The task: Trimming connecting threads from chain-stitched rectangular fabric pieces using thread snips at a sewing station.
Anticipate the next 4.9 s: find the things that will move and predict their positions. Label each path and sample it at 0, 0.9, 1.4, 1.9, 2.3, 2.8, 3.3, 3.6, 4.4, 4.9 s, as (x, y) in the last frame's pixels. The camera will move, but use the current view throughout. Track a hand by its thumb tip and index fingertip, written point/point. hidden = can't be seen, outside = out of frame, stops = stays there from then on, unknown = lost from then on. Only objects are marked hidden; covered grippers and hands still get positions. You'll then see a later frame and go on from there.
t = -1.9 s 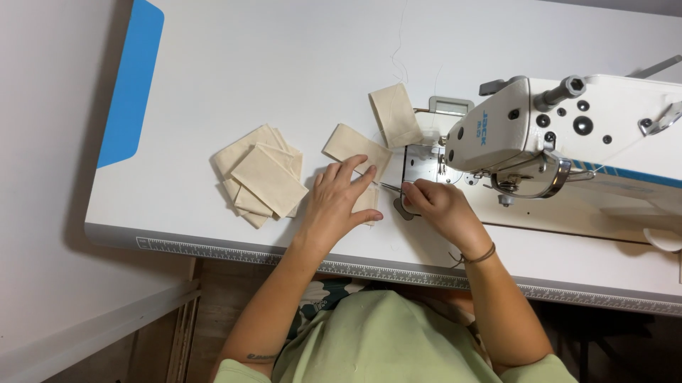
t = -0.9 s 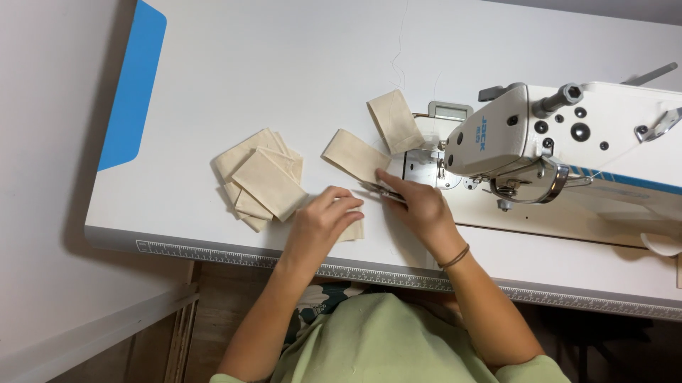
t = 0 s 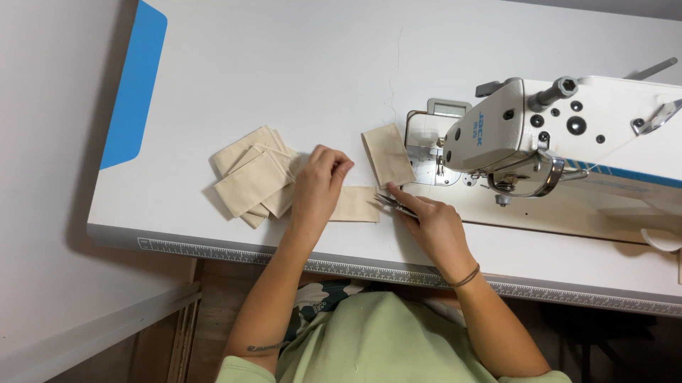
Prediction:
metal thread snips: (396, 205) (412, 212) (395, 206) (424, 197) (401, 204) (398, 213) (411, 208) (419, 214) (447, 180) (393, 193)
cream rectangular fabric piece: (351, 204) (364, 219) (366, 222) (357, 241) (338, 232) (240, 182) stops
cream rectangular fabric piece: (388, 156) (376, 165) (375, 165) (375, 168) (374, 168) (373, 181) (385, 206) (391, 209) (365, 208) (342, 175)
left hand: (352, 161)/(346, 163) (387, 227)/(388, 190) (391, 236)/(391, 185) (377, 255)/(346, 209) (350, 234)/(331, 230) (368, 217)/(358, 189) (371, 217)/(344, 176) (389, 217)/(355, 171) (364, 198)/(361, 201) (312, 163)/(326, 164)
right hand: (403, 212)/(389, 188) (419, 203)/(420, 226) (401, 204)/(410, 220) (403, 211)/(419, 203) (388, 212)/(403, 202) (393, 216)/(393, 210) (391, 231)/(419, 214) (394, 229)/(417, 224) (407, 160)/(417, 164) (367, 195)/(370, 197)

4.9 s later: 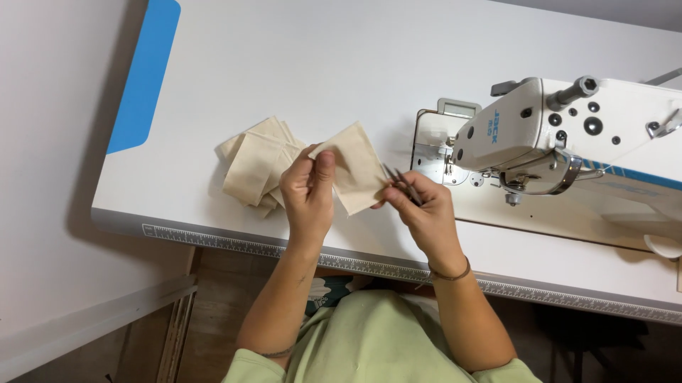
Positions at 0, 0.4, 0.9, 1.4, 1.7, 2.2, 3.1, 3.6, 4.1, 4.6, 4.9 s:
metal thread snips: (405, 187) (430, 181) (454, 181) (457, 212) (478, 233) (468, 182) (435, 175) (406, 184) (422, 172) (424, 181) (451, 207)
cream rectangular fabric piece: (353, 168) (380, 178) (332, 158) (321, 157) (334, 149) (328, 169) (337, 166) (338, 190) (323, 180) (313, 173) (311, 173)
left hand: (326, 153)/(339, 156) (340, 157)/(390, 154) (372, 176)/(369, 177) (359, 161)/(339, 157) (358, 163)/(350, 162) (351, 168)/(349, 146) (361, 171)/(361, 183) (367, 192)/(354, 167) (344, 184)/(338, 177) (326, 172)/(344, 166) (321, 169)/(341, 147)
right hand: (378, 188)/(381, 191) (407, 179)/(405, 186) (441, 183)/(439, 177) (469, 221)/(439, 221) (437, 221)/(463, 226) (410, 171)/(448, 185) (386, 172)/(416, 179) (372, 176)/(386, 170) (405, 159)/(403, 150) (402, 172)/(402, 172) (467, 203)/(429, 200)

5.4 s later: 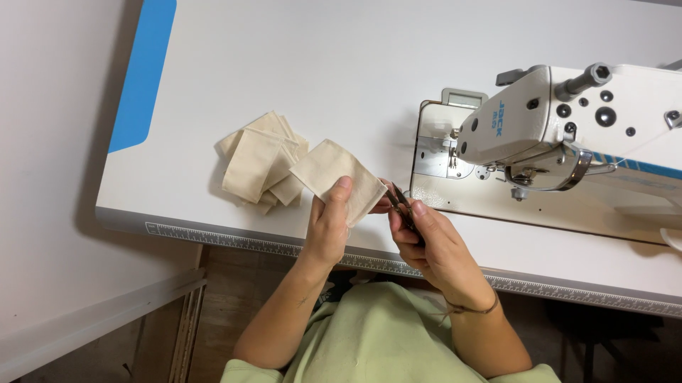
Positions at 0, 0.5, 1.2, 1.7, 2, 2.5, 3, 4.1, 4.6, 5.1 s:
metal thread snips: (405, 212) (411, 213) (408, 207) (409, 202) (408, 202) (419, 194) (443, 175) (416, 199) (411, 195) (393, 160)
cream rectangular fabric piece: (338, 180) (339, 183) (335, 184) (337, 184) (337, 185) (334, 182) (362, 179) (385, 216) (384, 213) (341, 170)
left hand: (346, 177)/(382, 175) (354, 189)/(355, 171) (355, 193)/(345, 169) (359, 190)/(349, 170) (359, 192)/(348, 172) (353, 190)/(347, 172) (350, 181)/(242, 162) (386, 197)/(371, 204) (383, 194)/(367, 204) (317, 148)/(317, 156)
right hand: (420, 203)/(390, 228) (426, 206)/(399, 232) (419, 208)/(402, 228) (416, 210)/(407, 220) (414, 209)/(409, 223) (428, 201)/(413, 216) (413, 182)/(416, 178) (419, 206)/(415, 207) (418, 202)/(412, 208) (394, 161)/(398, 158)

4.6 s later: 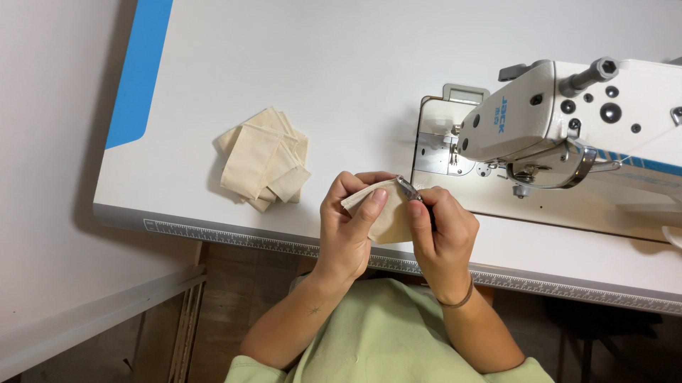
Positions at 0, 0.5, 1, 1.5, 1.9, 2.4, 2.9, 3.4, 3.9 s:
metal thread snips: (411, 193) (393, 157) (386, 144) stops
cream rectangular fabric piece: (250, 162) (250, 162) (250, 162) (250, 162) (250, 162) (250, 162) (250, 162) (235, 161) (275, 166)
cream rectangular fabric piece: (385, 211) (341, 167) (336, 152) (293, 135) (304, 135) (349, 164) (351, 211) (300, 179) (302, 174)
pile of cream fabric pieces: (263, 159) (263, 159) (263, 159) (263, 159) (263, 159) (263, 159) (263, 159) (222, 159) (267, 160)
left hand: (383, 191)/(367, 201) (317, 145)/(317, 153) (296, 135)/(304, 139) (242, 125)/(257, 111) (252, 124)/(270, 110) (324, 143)/(324, 146) (355, 183)/(353, 189) (244, 162)/(217, 147) (285, 165)/(247, 139)
right hand: (419, 199)/(412, 205) (394, 158)/(399, 154) (339, 195)/(344, 178) (445, 225)/(439, 235) unknown

